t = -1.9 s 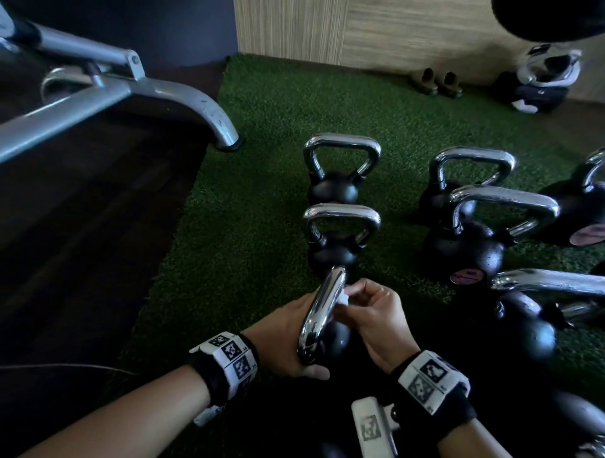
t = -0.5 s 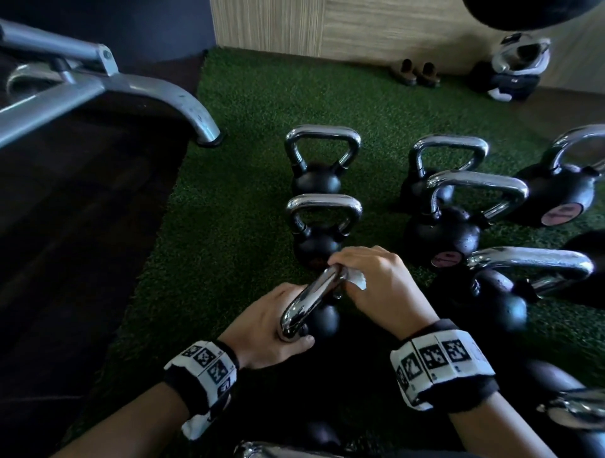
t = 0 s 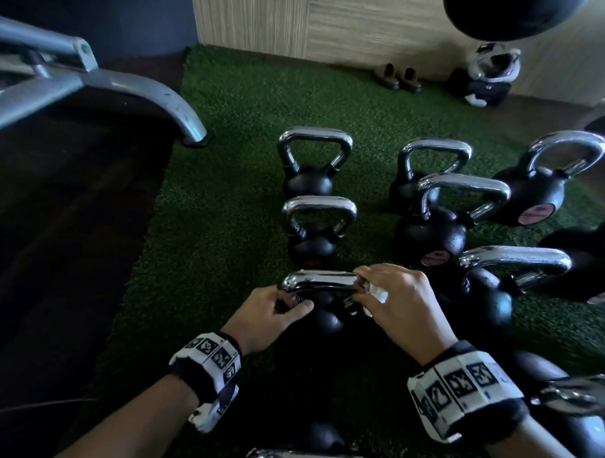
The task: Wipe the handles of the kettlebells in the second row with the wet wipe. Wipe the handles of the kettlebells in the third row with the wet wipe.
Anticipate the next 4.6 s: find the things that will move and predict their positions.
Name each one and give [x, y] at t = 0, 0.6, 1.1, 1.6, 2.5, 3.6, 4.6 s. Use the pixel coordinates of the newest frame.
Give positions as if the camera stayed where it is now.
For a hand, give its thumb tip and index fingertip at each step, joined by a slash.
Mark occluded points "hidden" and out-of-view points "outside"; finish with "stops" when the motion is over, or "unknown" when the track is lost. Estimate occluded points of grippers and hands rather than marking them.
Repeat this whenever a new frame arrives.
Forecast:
white wet wipe: [376, 294] [399, 218] [336, 187] [333, 203] [346, 234] [317, 183] [300, 199]
left hand: [310, 304]/[295, 317] [296, 256]/[280, 222] [321, 244]/[315, 223] [319, 243]/[313, 224] [316, 237]/[312, 222] [310, 169]/[321, 174] [294, 206]/[296, 194]
right hand: [358, 302]/[356, 274] [383, 229]/[389, 206] [335, 192]/[328, 177] [331, 200]/[329, 198] [345, 232]/[345, 231] [320, 184]/[321, 171] [321, 242]/[327, 229]

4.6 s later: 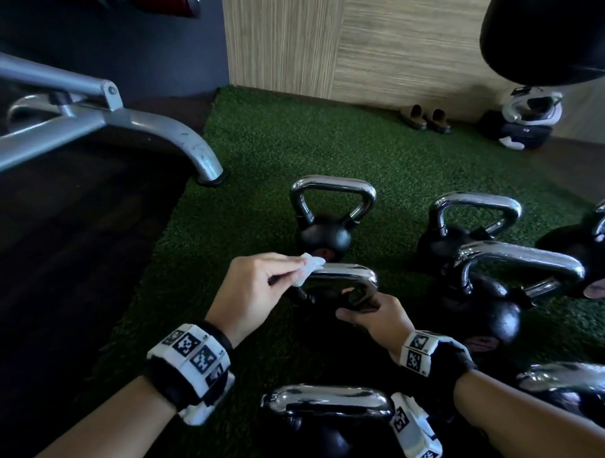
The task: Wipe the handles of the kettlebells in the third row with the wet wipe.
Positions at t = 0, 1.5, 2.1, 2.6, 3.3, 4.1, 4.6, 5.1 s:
white wet wipe: [308, 267] [315, 268] [318, 256] [334, 284] [336, 322] [315, 244] [353, 264] [335, 259]
left hand: [301, 275]/[304, 260] [312, 273]/[310, 265] [319, 262]/[318, 255] [331, 288]/[325, 280] [331, 332]/[336, 326] [307, 239]/[317, 246] [350, 359]/[307, 268] [335, 343]/[330, 268]
right hand: [333, 315]/[341, 297] [341, 307]/[339, 294] [322, 306]/[321, 307] [328, 312]/[328, 314] [332, 310]/[345, 312] [318, 255]/[314, 228] [353, 268]/[351, 269] [334, 269]/[333, 272]

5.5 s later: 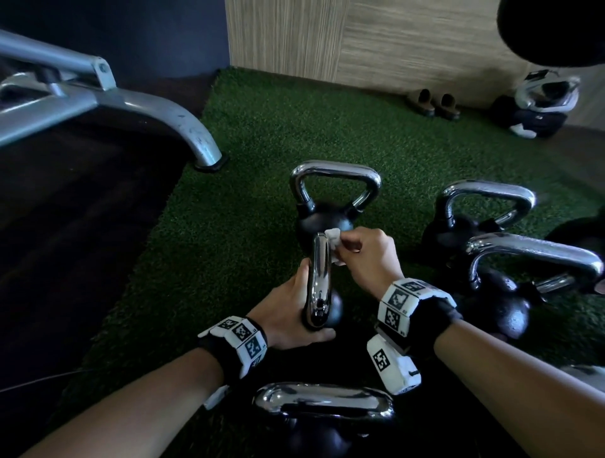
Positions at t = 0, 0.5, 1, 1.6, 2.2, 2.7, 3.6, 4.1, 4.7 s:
white wet wipe: [333, 241] [303, 245] [306, 261] [317, 280] [294, 285] [335, 252] [316, 258] [355, 237] [372, 263]
black kettlebell with chrome handle: [321, 292] [309, 286] [307, 284] [313, 288] [315, 289] [318, 289] [320, 293] [320, 296] [327, 281]
left hand: [335, 334]/[314, 260] [322, 325]/[323, 292] [325, 321]/[329, 297] [322, 333]/[320, 298] [322, 336]/[328, 300] [322, 340]/[325, 286] [324, 344]/[323, 278] [331, 343]/[309, 256] [302, 282]/[314, 231]
right hand: [335, 248]/[333, 252] [316, 249]/[305, 242] [305, 270]/[312, 267] [316, 288]/[314, 288] [313, 294]/[303, 293] [327, 270]/[328, 263] [328, 254]/[341, 269] [359, 250]/[351, 245] [359, 284]/[364, 276]

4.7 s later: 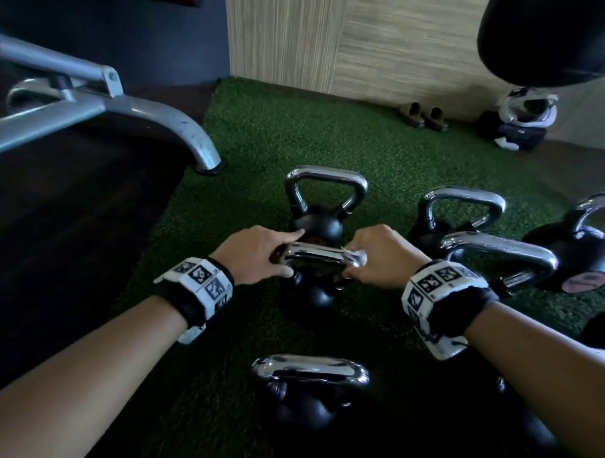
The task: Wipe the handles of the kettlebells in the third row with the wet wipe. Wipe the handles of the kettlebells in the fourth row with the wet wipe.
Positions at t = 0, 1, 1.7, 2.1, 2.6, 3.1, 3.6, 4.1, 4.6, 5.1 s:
white wet wipe: [357, 257] [373, 171] [340, 172] [362, 175] [375, 189] [372, 205] [332, 141] [326, 142] [315, 165] [289, 177]
black kettlebell with chrome handle: [322, 209] [322, 209] [322, 204] [324, 207] [324, 210] [324, 210] [335, 179] stops
left hand: [294, 273]/[306, 228] [275, 218]/[276, 213] [321, 218]/[308, 204] [319, 219]/[304, 205] [317, 221]/[302, 208] [310, 219]/[294, 228] [326, 131]/[336, 151] [328, 139]/[323, 140] [311, 161]/[314, 160] [283, 185]/[290, 174]
right hand: [345, 275]/[350, 268] [368, 182]/[366, 167] [348, 175]/[334, 168] [366, 179]/[357, 172] [368, 191]/[365, 192] [362, 202]/[364, 205] [335, 140]/[346, 143] [377, 192]/[373, 176] [332, 208]/[339, 210] [333, 215]/[342, 213]

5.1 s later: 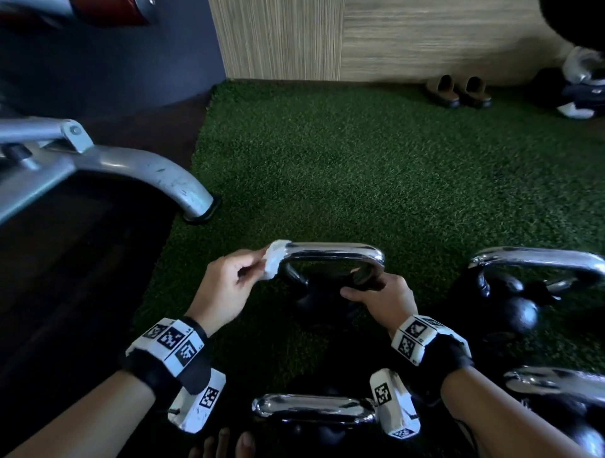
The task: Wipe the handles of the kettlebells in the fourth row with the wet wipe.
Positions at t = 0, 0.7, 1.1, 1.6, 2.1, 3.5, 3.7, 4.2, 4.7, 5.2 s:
white wet wipe: [275, 256] [284, 275] [312, 247] [319, 243] [326, 221] [307, 323] [303, 314] [295, 244] [362, 232] [341, 252]
left hand: [268, 268]/[276, 251] [287, 277]/[289, 284] [312, 246]/[308, 255] [323, 247]/[322, 242] [318, 232]/[325, 223] [309, 319]/[315, 311] [304, 310]/[308, 301] [291, 251]/[294, 241] [300, 288]/[314, 253] [340, 318]/[326, 261]
right hand: [342, 290]/[354, 282] [347, 304]/[355, 289] [360, 322]/[340, 315] [326, 290]/[329, 267] [326, 294]/[332, 270] [326, 293]/[336, 270] [336, 286]/[340, 268] [303, 251]/[301, 225] [368, 233]/[365, 221] [335, 251]/[341, 250]

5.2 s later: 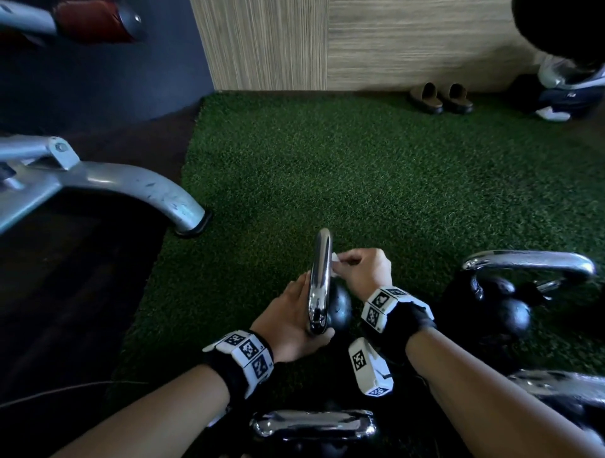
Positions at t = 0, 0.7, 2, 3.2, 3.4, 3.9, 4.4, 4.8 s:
white wet wipe: [335, 262] [332, 236] [307, 295] [323, 286] [326, 291] [331, 265] [335, 245] [332, 260]
black kettlebell with chrome handle: [324, 294] [321, 289] [312, 284] [319, 296] stops
left hand: [336, 329]/[320, 271] [328, 325]/[323, 280] [321, 318]/[310, 305] [328, 336]/[327, 282] [328, 340]/[322, 275] [325, 337]/[318, 269] [326, 338]/[314, 272] [326, 337]/[315, 273]
right hand: [329, 260]/[335, 259] [329, 232]/[332, 224] [307, 293]/[310, 283] [318, 290]/[305, 283] [322, 295]/[305, 285] [324, 276]/[329, 265] [335, 243]/[341, 247] [330, 254]/[340, 262]

